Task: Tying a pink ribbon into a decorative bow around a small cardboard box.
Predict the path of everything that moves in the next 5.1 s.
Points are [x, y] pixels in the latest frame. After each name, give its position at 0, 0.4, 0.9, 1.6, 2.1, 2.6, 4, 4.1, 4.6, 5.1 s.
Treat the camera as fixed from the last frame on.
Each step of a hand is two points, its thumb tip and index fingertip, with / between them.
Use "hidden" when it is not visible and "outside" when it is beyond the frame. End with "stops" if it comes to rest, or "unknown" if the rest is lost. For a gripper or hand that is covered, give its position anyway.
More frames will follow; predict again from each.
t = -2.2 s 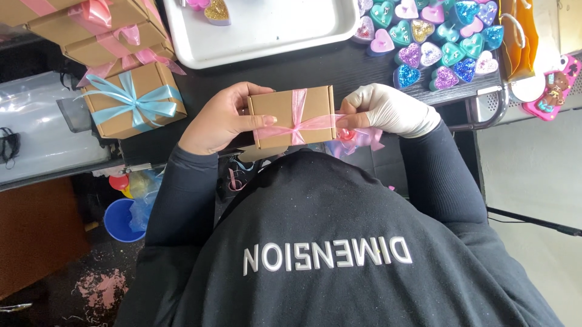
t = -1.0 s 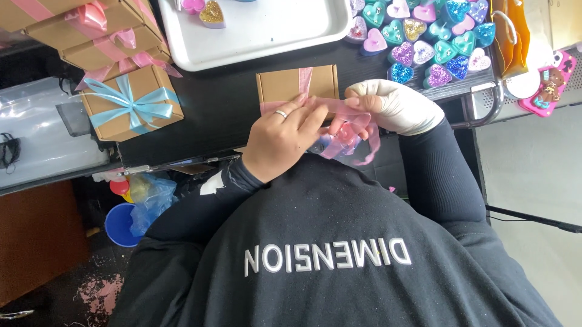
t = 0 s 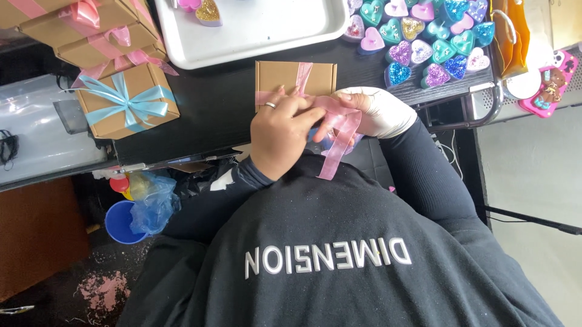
sheer pink ribbon: [338, 114] [339, 116] [339, 115] [319, 110] [312, 101] [307, 96] [287, 105] [279, 89] [278, 97] [289, 99]
left hand: [314, 116]/[321, 109] [324, 122]/[325, 108] [319, 119]/[321, 111] [313, 100]/[306, 96] [300, 104]/[287, 94] [298, 108]/[310, 112] [229, 109]/[240, 87] [215, 83]/[219, 38] [222, 64]/[188, 39] [258, 72]/[244, 69]
right hand: [347, 93]/[331, 115] [349, 94]/[317, 111] [354, 97]/[335, 118] [338, 122]/[360, 122] [353, 75]/[361, 84] [339, 62]/[341, 60] [330, 121]/[324, 103] stops

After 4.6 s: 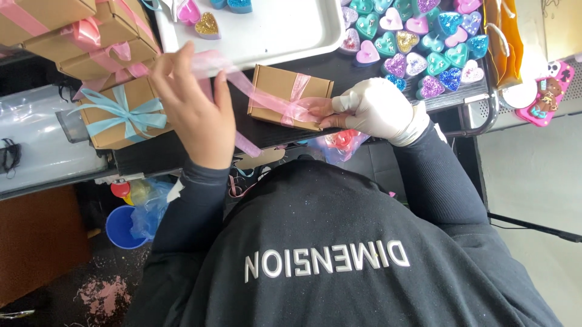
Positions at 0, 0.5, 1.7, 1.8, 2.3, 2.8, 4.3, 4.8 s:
sheer pink ribbon: [277, 104] [288, 106] [291, 99] [293, 97] [295, 95] [297, 97] [295, 109] [296, 113]
left hand: [222, 72]/[189, 49] [258, 79]/[243, 77] [296, 106]/[285, 97] [297, 103]/[286, 99] [293, 98]/[286, 95] [296, 107]/[288, 103] [303, 129]/[289, 120] [302, 124]/[282, 118]
right hand: [324, 128]/[317, 110] [327, 127]/[320, 109] [321, 122]/[311, 101] [321, 119]/[312, 98] [307, 117]/[306, 85] [306, 119]/[306, 69] [308, 102]/[318, 80] [317, 121]/[311, 100]

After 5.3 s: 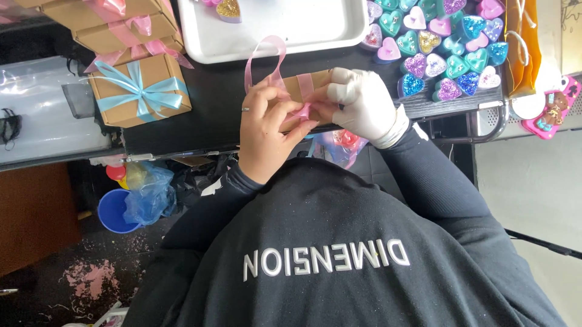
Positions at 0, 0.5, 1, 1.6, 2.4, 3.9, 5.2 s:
small brown cardboard box: [296, 99] [293, 100] [293, 100] [291, 101] [297, 97] [278, 88] [287, 92]
sheer pink ribbon: [302, 109] [301, 105] [301, 105] [302, 104] [306, 102] [296, 93] [303, 93]
left hand: [312, 123]/[295, 109] [312, 120]/[292, 109] [306, 113]/[294, 111] [309, 120]/[301, 116] [303, 112]/[300, 116] [288, 99]/[285, 98] [294, 101]/[287, 102]
right hand: [315, 112]/[312, 97] [315, 106]/[318, 98] [311, 104]/[315, 97] [315, 103]/[313, 96] [305, 131]/[309, 105] [334, 97]/[333, 73] [339, 105]/[348, 83]

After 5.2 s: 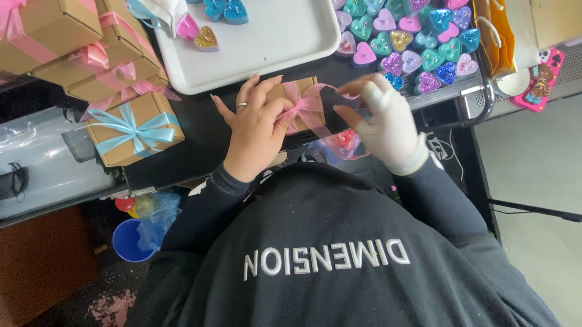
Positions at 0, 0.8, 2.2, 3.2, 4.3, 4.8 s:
small brown cardboard box: [285, 107] [281, 107] [288, 112] [298, 111] [293, 117] [289, 115]
sheer pink ribbon: [300, 106] [294, 104] [297, 121] [307, 118] [296, 125] [287, 126]
left hand: [293, 114]/[287, 116] [291, 119]/[300, 100] [289, 110]/[283, 104] [282, 108]/[278, 108] [266, 104]/[265, 101] [222, 186]/[230, 157]
right hand: [336, 112]/[342, 91] [297, 98]/[308, 60] [325, 136]/[338, 132] [347, 134]/[364, 134] [332, 158]/[327, 149] [327, 151]/[318, 143]

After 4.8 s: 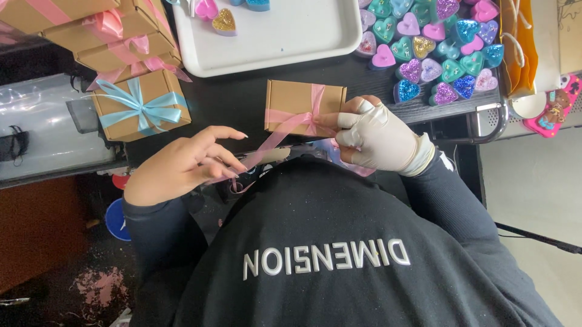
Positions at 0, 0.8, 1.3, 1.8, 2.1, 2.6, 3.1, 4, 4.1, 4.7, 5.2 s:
sheer pink ribbon: [303, 120] [303, 117] [301, 117] [300, 119] [313, 104] [307, 109] [312, 114] [316, 122] [319, 122] [317, 95] [313, 113]
left hand: [232, 174]/[241, 145] [270, 143]/[257, 136] [277, 141]/[276, 142] [291, 131]/[302, 123] [308, 116]/[320, 99] [304, 118]/[307, 101] [302, 121]/[312, 113] [319, 119]/[275, 53] [324, 123]/[286, 56] [316, 118]/[321, 95] [311, 113]/[313, 108]
right hand: [339, 150]/[331, 140] [339, 149]/[336, 141] [335, 149]/[329, 137] [332, 150]/[325, 136] [336, 150]/[324, 135] [335, 149]/[352, 145] [346, 136]/[349, 125] [349, 90]/[361, 81] [332, 81]/[349, 69] [299, 124]/[298, 113] [327, 135]/[329, 123]

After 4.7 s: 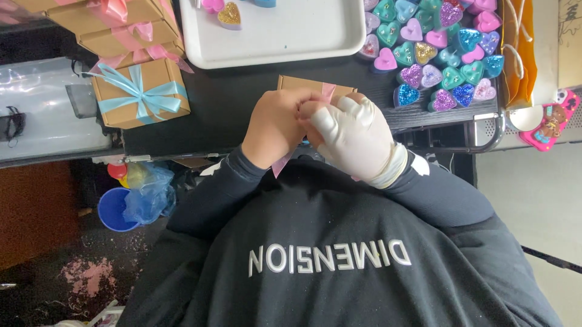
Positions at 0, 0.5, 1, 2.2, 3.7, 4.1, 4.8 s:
sheer pink ribbon: [326, 94] [320, 112] [316, 113] [319, 111] [318, 117] [314, 114] [316, 107]
left hand: [323, 117]/[328, 95] [318, 112]/[319, 107] [315, 112]/[326, 102] [322, 115]/[324, 71] [325, 120]/[321, 70] [322, 113]/[324, 72] [316, 114]/[305, 56]
right hand: [306, 122]/[306, 111] [332, 135]/[335, 123] [329, 119]/[332, 106] [327, 111]/[340, 109] [326, 134]/[327, 122] [323, 139]/[324, 119] [320, 141]/[323, 117]

